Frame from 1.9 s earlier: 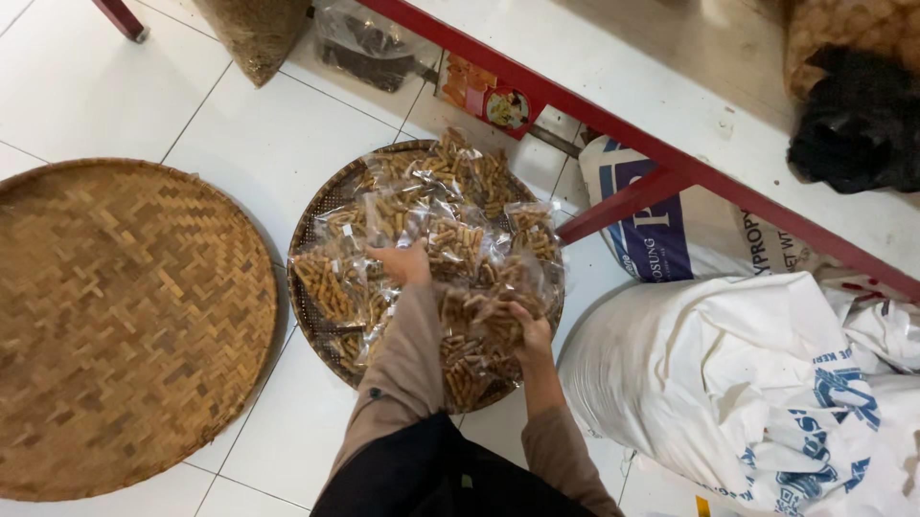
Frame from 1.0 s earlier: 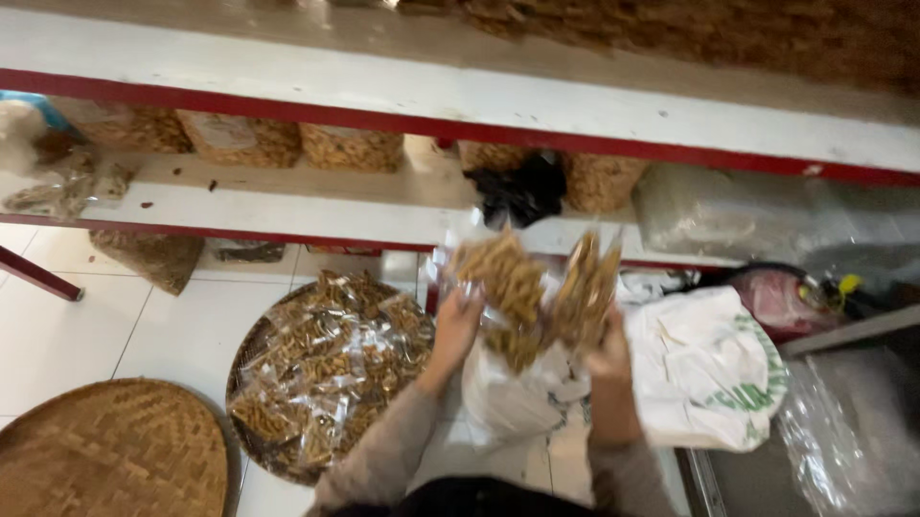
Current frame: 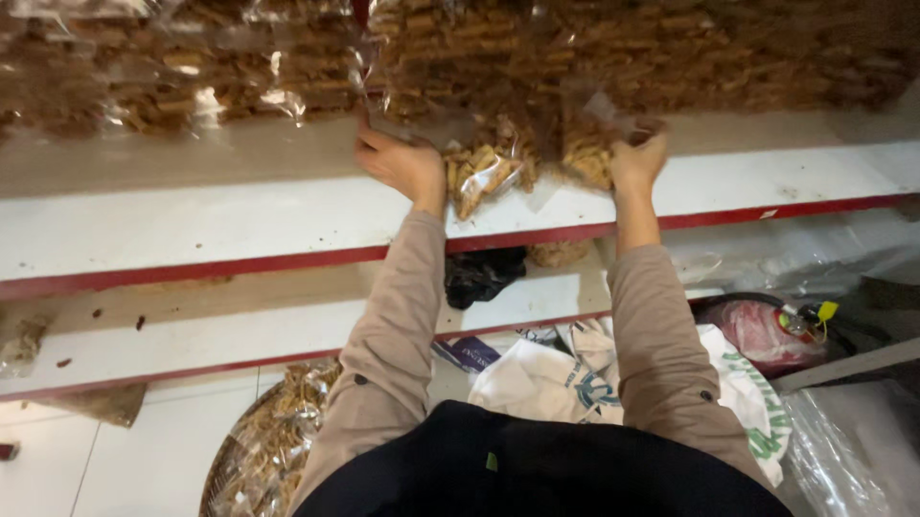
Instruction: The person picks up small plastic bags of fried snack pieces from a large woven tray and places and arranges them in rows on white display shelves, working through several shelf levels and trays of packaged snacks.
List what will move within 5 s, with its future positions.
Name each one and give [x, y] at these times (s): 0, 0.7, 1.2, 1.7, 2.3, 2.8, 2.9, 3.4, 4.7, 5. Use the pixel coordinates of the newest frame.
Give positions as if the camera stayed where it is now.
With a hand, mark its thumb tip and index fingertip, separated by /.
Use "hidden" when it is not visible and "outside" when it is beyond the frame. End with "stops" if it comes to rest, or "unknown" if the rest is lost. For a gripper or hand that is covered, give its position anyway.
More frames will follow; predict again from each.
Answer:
bunch of clear snack bags: [486, 165] [422, 210] stops
clear bag of fried snack sticks: [592, 146] [608, 195] stops
bundle of clear snack bags: hidden hidden hidden hidden outside outside outside outside [432, 262] [299, 142]
left hand: [408, 135]/[353, 120] [385, 395]/[373, 381] outside outside outside outside outside outside [408, 321]/[351, 243] [261, 128]/[278, 118]
right hand: [611, 122]/[636, 116] [503, 359]/[507, 357] outside/[417, 489] outside/[433, 501] outside/[382, 494] outside/[390, 491] outside/[393, 506] outside [481, 344]/[497, 258] [369, 129]/[386, 89]

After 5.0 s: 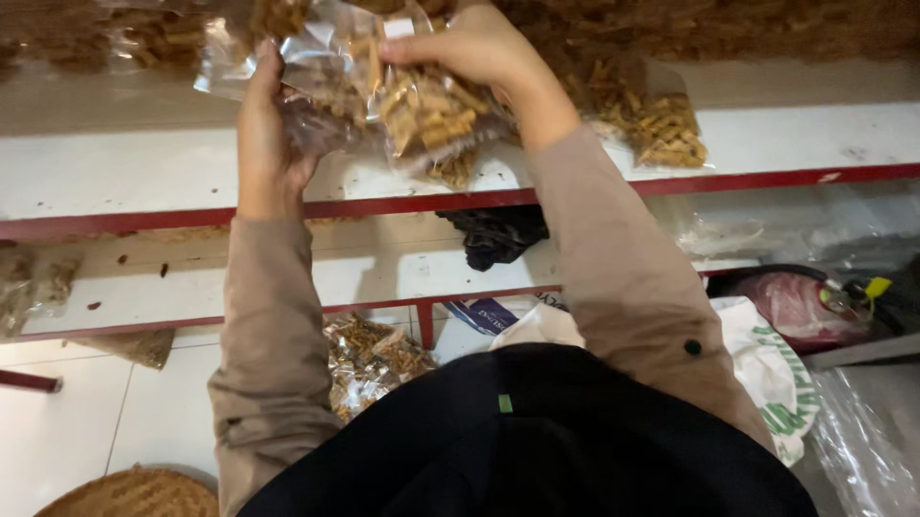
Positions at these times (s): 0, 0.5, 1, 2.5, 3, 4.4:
clear bag of fried snack sticks: [666, 132] [666, 132] [666, 132] [666, 132] [666, 132] outside
bundle of clear snack bags: [316, 79] [622, 93] stops
clear bag of fried snack sticks: [427, 103] [464, 97] [724, 112] outside outside outside
left hand: [275, 61]/[293, 52] [307, 112]/[193, 66] [747, 198]/[642, 82] [785, 120]/[769, 104] [790, 121]/[774, 103] [824, 31]/[815, 56]
right hand: [392, 63]/[411, 19] [480, 24]/[493, 18] [715, 153]/[714, 89] outside outside outside

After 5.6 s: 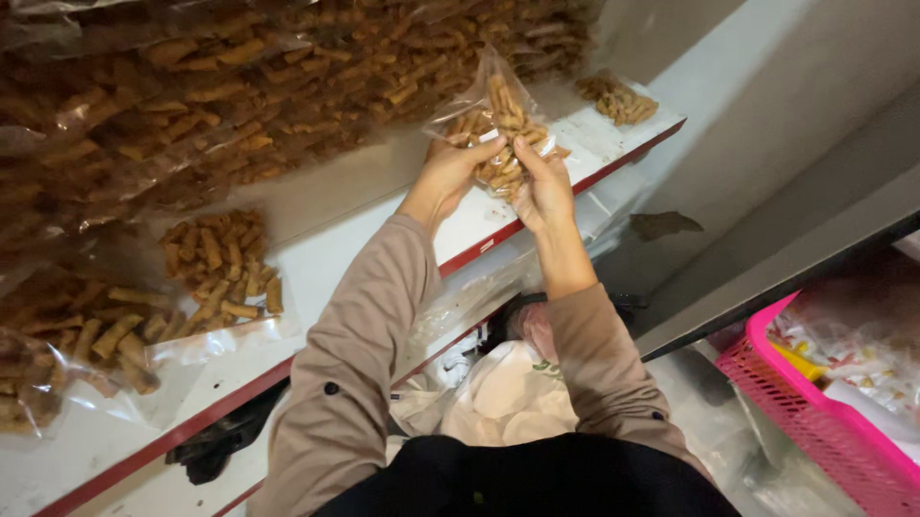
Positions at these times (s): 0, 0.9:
clear bag of fried snack sticks: [499, 136] [603, 64]
left hand: [496, 140]/[491, 120] [474, 134]/[469, 142]
right hand: [523, 141]/[511, 128] [639, 59]/[637, 50]

